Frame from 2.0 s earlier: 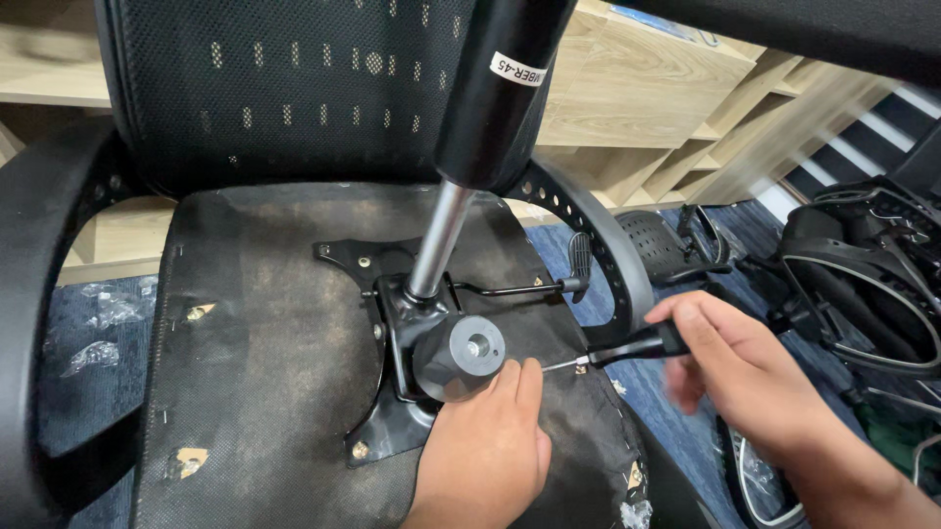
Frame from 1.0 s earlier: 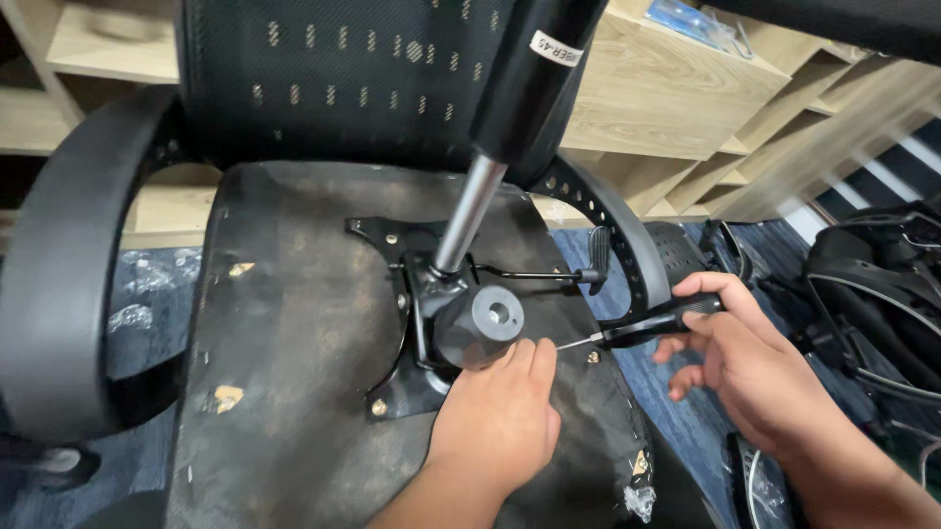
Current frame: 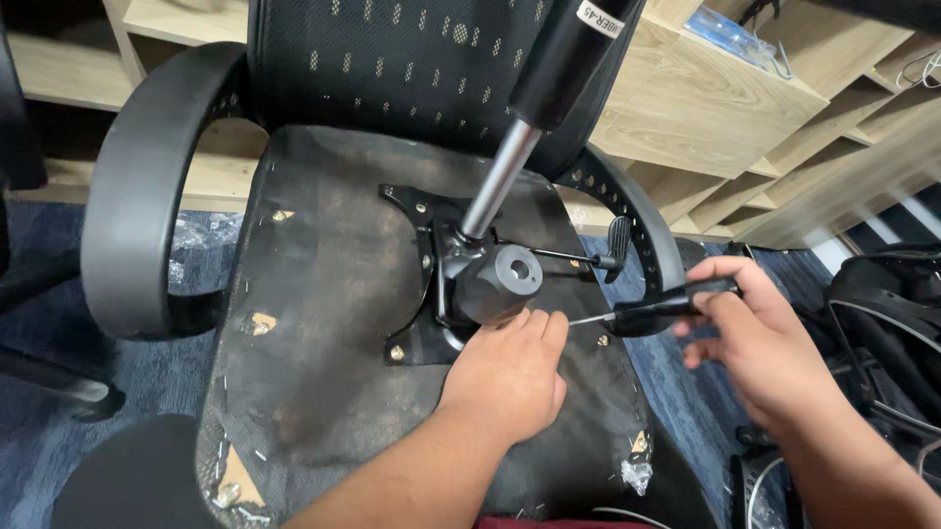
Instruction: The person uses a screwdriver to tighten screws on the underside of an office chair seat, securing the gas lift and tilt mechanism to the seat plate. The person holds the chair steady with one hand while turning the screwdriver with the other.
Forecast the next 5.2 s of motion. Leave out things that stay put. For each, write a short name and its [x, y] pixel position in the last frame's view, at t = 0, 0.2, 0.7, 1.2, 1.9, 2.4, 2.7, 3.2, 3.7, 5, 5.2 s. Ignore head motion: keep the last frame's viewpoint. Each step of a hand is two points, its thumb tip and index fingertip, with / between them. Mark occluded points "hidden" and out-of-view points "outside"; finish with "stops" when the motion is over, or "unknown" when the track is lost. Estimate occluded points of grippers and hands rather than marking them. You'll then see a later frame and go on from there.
black-handled screwdriver: [644, 310] [646, 313] [647, 331] [652, 342] [641, 351] stops
right hand: [707, 297]/[695, 283] [711, 276]/[682, 285] [724, 310]/[696, 312] [717, 346]/[712, 326] [710, 348]/[690, 335] [726, 370]/[712, 340] [713, 355]/[694, 342] [718, 376]/[710, 340] [717, 353]/[684, 347] [716, 376]/[720, 347] [720, 357]/[695, 348]

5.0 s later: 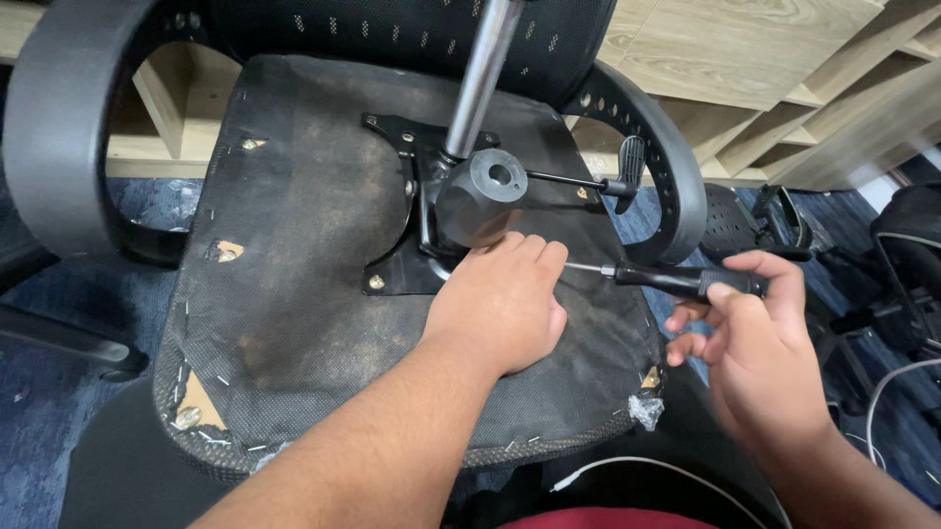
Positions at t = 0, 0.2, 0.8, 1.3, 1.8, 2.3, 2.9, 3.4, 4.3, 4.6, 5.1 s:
black-handled screwdriver: [647, 278] [644, 281] [645, 277] [646, 273] [644, 283] [643, 279] [643, 283] [640, 279] [645, 275] [639, 268] [626, 274]
left hand: [553, 306]/[544, 274] [553, 307]/[545, 275] [551, 305]/[544, 275] [553, 306]/[547, 273] [553, 306]/[545, 275] [552, 306]/[545, 275] [553, 306]/[546, 274] [553, 306]/[546, 271] [513, 343]/[504, 321] [432, 291]/[374, 246] [475, 297]/[390, 253]
right hand: [727, 298]/[732, 267] [731, 277]/[703, 272] [718, 275]/[704, 262] [722, 290]/[716, 261] [726, 262]/[680, 272] [711, 267]/[686, 262] [737, 264]/[689, 269] [708, 281]/[692, 269] [711, 289]/[709, 268] [704, 286]/[704, 266] [682, 287]/[686, 270]

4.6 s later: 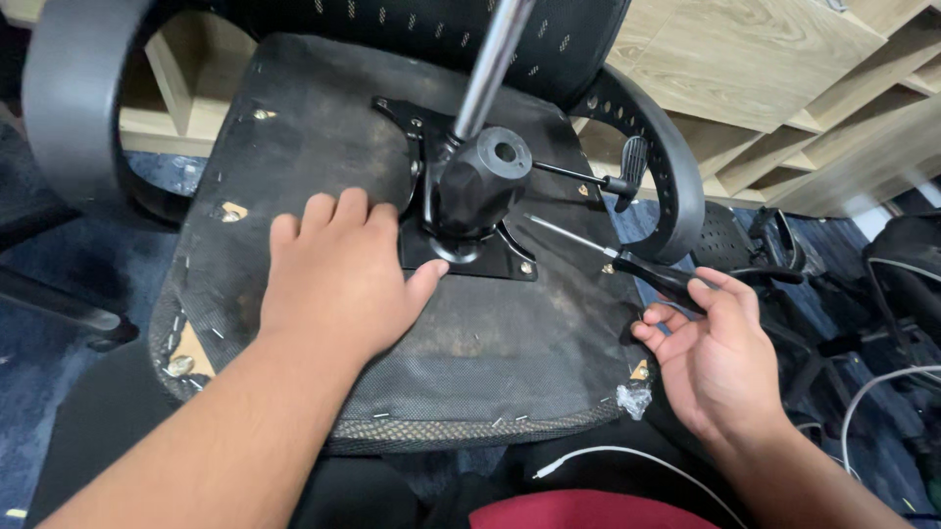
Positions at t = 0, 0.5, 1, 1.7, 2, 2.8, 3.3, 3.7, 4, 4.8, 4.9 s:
black-handled screwdriver: [637, 266] [623, 273] [596, 260] [589, 255] [598, 257] [596, 261] [589, 261] [592, 258] [592, 258] [652, 223] [655, 227]
left hand: [436, 272]/[383, 226] [477, 281]/[397, 235] [395, 257]/[366, 225] [290, 276]/[308, 240] [314, 287]/[308, 264] [413, 315]/[361, 235] [386, 322]/[356, 281] [302, 413]/[291, 329] [249, 350]/[243, 305] [394, 387]/[382, 297] [447, 384]/[432, 312]
right hand: [698, 286]/[699, 267] [677, 286]/[681, 271] [631, 282]/[635, 266] [625, 274]/[632, 261] [627, 284]/[639, 261] [632, 288]/[634, 274] [633, 287]/[629, 275] [634, 281]/[628, 270] [632, 279]/[626, 268] [707, 246]/[695, 247] [714, 247]/[703, 248]

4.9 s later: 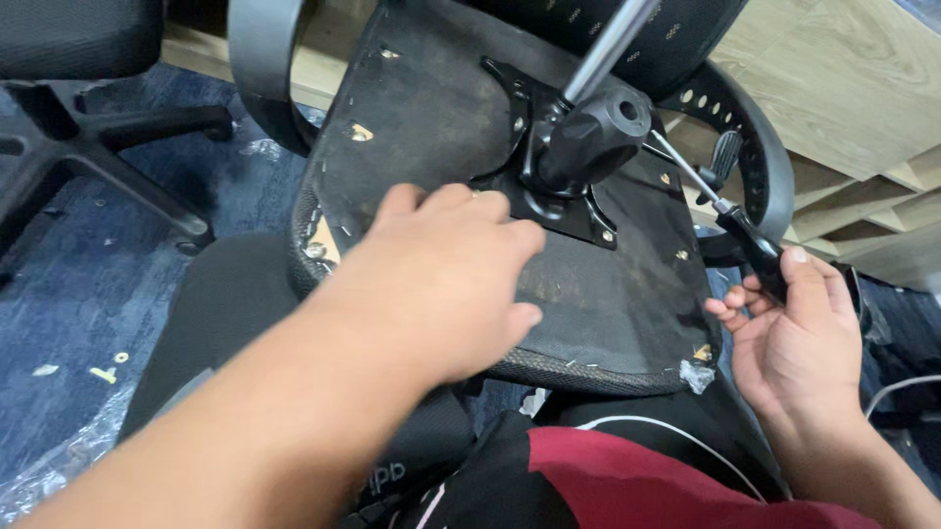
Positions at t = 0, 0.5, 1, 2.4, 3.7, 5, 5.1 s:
black-handled screwdriver: [737, 223] [712, 241] [717, 237] [652, 182] [649, 193] stops
left hand: [521, 321]/[515, 254] [570, 213]/[558, 97] [549, 201]/[538, 125] [543, 118]/[545, 111] [541, 152]/[541, 128] stops
right hand: [799, 251]/[784, 252] [765, 262]/[771, 254] [775, 264]/[780, 251] [684, 194]/[685, 191] [652, 222]/[674, 195] [706, 204]/[689, 207] [695, 215]/[706, 204]

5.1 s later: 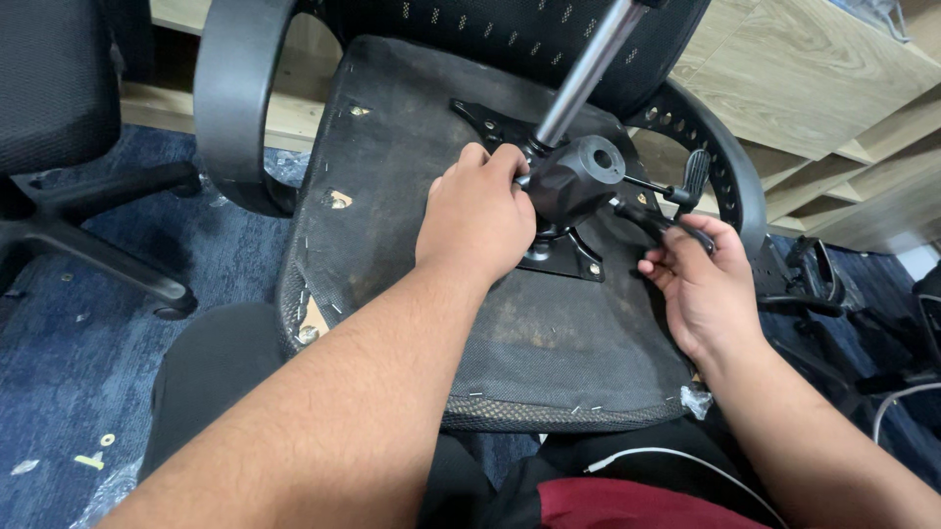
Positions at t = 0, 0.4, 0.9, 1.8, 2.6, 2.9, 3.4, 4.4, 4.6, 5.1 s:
black-handled screwdriver: [634, 215] [630, 218] [626, 220] [624, 219] [628, 221] [629, 213] [620, 228] [620, 210] [621, 213] [630, 220]
left hand: [517, 193]/[519, 170] [517, 193]/[519, 170] [517, 193]/[518, 172] [520, 191]/[518, 167] [523, 181]/[500, 143] stops
right hand: [675, 233]/[684, 221] [661, 234]/[668, 218] [671, 225]/[672, 227] [658, 229]/[648, 225] [650, 211]/[648, 243] [643, 218]/[648, 219] [650, 220]/[639, 244] [622, 214]/[631, 210] [618, 235]/[635, 209] [672, 221]/[666, 247]

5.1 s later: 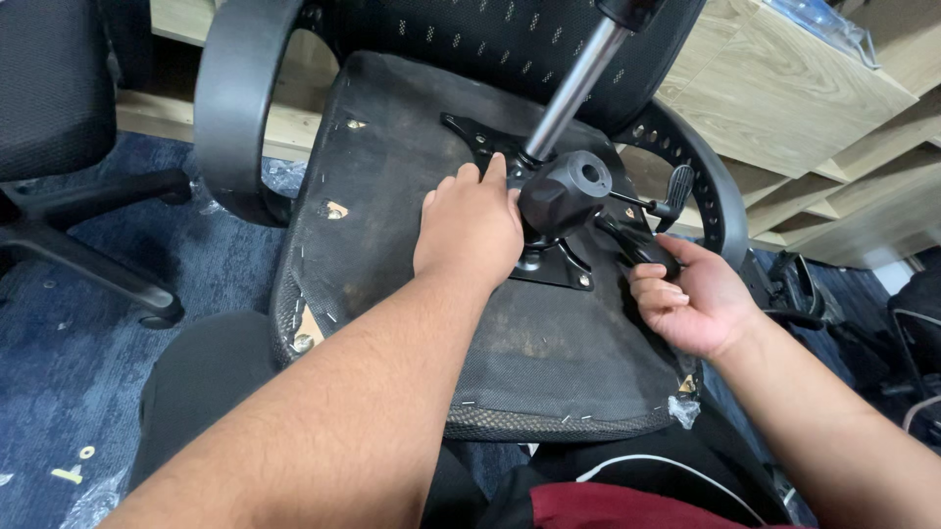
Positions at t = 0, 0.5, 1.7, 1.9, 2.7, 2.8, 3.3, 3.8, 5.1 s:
black-handled screwdriver: [619, 234] [612, 228] [607, 237] [609, 236] [614, 237] [606, 242] [630, 255] [691, 244] [657, 289]
left hand: [514, 192]/[492, 157] [513, 193]/[493, 155] [513, 194]/[493, 157] [512, 194]/[492, 157] [513, 198]/[493, 160] [512, 197]/[494, 161] [516, 192]/[515, 147] [540, 193]/[524, 175] [510, 280]/[493, 212]
right hand: [660, 234]/[654, 260] [632, 220]/[609, 242] [621, 230]/[604, 252] [621, 228]/[608, 248] [639, 251]/[634, 245] [624, 270]/[633, 256] [683, 277]/[669, 263] [760, 269]/[750, 254] [732, 297]/[750, 273]

